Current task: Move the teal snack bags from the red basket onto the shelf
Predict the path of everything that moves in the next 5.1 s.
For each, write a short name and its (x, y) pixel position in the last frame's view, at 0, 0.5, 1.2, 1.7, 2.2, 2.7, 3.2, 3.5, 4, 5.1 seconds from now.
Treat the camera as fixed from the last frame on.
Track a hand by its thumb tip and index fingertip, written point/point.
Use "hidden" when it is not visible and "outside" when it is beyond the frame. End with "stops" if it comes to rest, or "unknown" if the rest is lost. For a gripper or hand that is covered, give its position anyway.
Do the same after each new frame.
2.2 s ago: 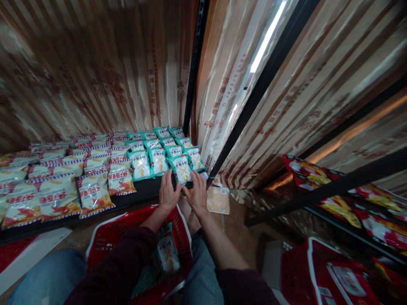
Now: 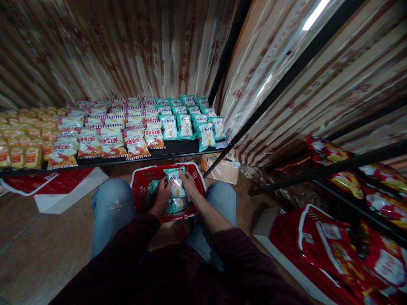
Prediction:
teal snack bag: (176, 184) (174, 182) (179, 168) (180, 162) (183, 159) (183, 158) (184, 152) (184, 150) (184, 146) (190, 149)
left hand: (171, 180)/(169, 176) (168, 172)/(168, 176) (173, 161)/(173, 164) (179, 167)/(174, 164) (184, 167)/(176, 161) (183, 166)/(176, 161) (184, 161)/(177, 155) (183, 157)/(176, 151) (184, 153)/(175, 147) (185, 154)/(183, 151)
right hand: (180, 172)/(179, 175) (181, 170)/(176, 173) (186, 170)/(183, 166) (188, 167)/(187, 161) (191, 165)/(190, 162) (192, 165)/(190, 162) (193, 160)/(192, 158) (194, 157)/(192, 156) (195, 154)/(193, 152) (193, 161)/(198, 150)

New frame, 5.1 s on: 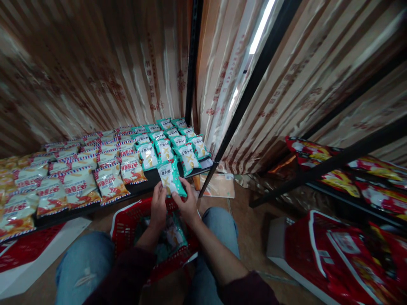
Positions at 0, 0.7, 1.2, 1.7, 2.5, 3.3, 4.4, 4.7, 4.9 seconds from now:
teal snack bag: (170, 179) (164, 190) (162, 193) (162, 193) (164, 187) (163, 172) (167, 160) stops
left hand: (165, 186)/(164, 181) (169, 204)/(162, 193) unknown
right hand: (175, 192)/(179, 178) (173, 210)/(171, 192) (172, 210)/(168, 196) (176, 205)/(171, 197) (170, 207)/(170, 189) (177, 183)/(176, 178) (185, 164)/(192, 152) (186, 160)/(195, 150) (189, 158)/(196, 149)

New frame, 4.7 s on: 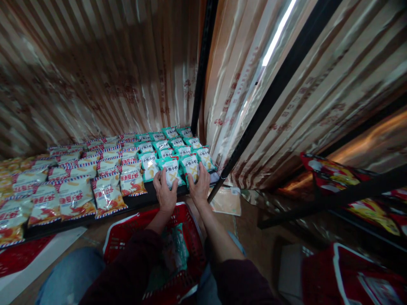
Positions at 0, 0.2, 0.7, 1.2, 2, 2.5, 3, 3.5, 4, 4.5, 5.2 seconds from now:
left hand: (175, 180)/(165, 169) (176, 181)/(167, 169) (176, 182)/(170, 170) (176, 185)/(170, 172) (176, 185)/(171, 170) (173, 191)/(171, 176) (174, 192)/(174, 179) (175, 188)/(176, 175) (177, 189)/(178, 175) (177, 190)/(178, 176) (177, 197)/(179, 182)
right hand: (190, 174)/(200, 164) (193, 173)/(201, 163) (190, 175)/(197, 167) (185, 179)/(194, 167) (186, 179)/(195, 166) (188, 181)/(195, 168) (188, 181)/(199, 169) (188, 180)/(197, 169) (190, 180)/(200, 168) stops

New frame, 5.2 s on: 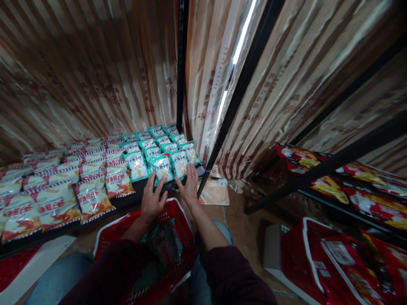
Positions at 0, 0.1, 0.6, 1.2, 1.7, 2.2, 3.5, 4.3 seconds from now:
teal snack bag: (167, 243) (167, 243) (167, 243) (167, 243) (167, 243) (167, 243) (152, 250) (154, 231)
left hand: (165, 192)/(165, 178) (168, 193)/(173, 180) (176, 188)/(184, 173) (175, 188)/(184, 175) (176, 192)/(184, 181) (166, 228)/(173, 218) unknown
right hand: (177, 178)/(188, 164) (178, 176)/(188, 163) (187, 169)/(187, 159) (188, 170)/(190, 160) (186, 172)/(190, 161) (179, 184)/(179, 173) (156, 222)/(156, 231) (168, 208)/(164, 215)

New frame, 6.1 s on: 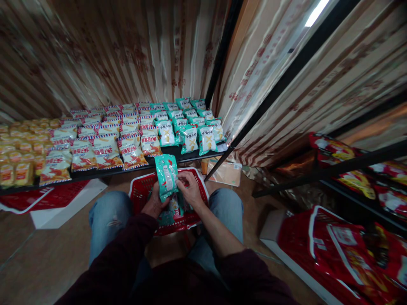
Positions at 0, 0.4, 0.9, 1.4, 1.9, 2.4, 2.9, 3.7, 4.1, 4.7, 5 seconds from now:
teal snack bag: (167, 176) (173, 176) (174, 165) (171, 151) (170, 144) (168, 139) stops
right hand: (178, 181)/(177, 177) (179, 181)/(177, 173) (183, 175)/(186, 167) (181, 163)/(185, 157) (181, 161)/(177, 153) (184, 158)/(178, 150) (189, 150)/(185, 141) (187, 149)/(184, 141) (189, 149)/(186, 139) (190, 148)/(189, 136) (191, 148)/(192, 134)

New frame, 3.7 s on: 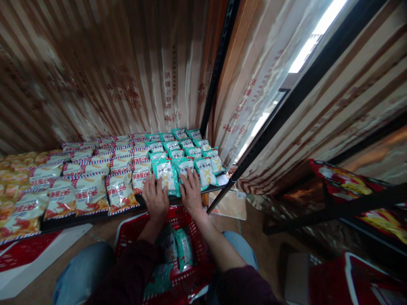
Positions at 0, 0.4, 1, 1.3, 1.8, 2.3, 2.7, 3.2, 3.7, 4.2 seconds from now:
left hand: (167, 188)/(162, 178) (177, 192)/(172, 179) (176, 190)/(179, 179) (181, 187)/(186, 175) (183, 187)/(186, 174) (184, 189)/(188, 178) stops
right hand: (183, 185)/(180, 175) (185, 184)/(182, 174) (186, 183)/(184, 170) (187, 184)/(187, 168) (205, 178)/(213, 168) (201, 178)/(210, 167) (203, 178)/(212, 167) stops

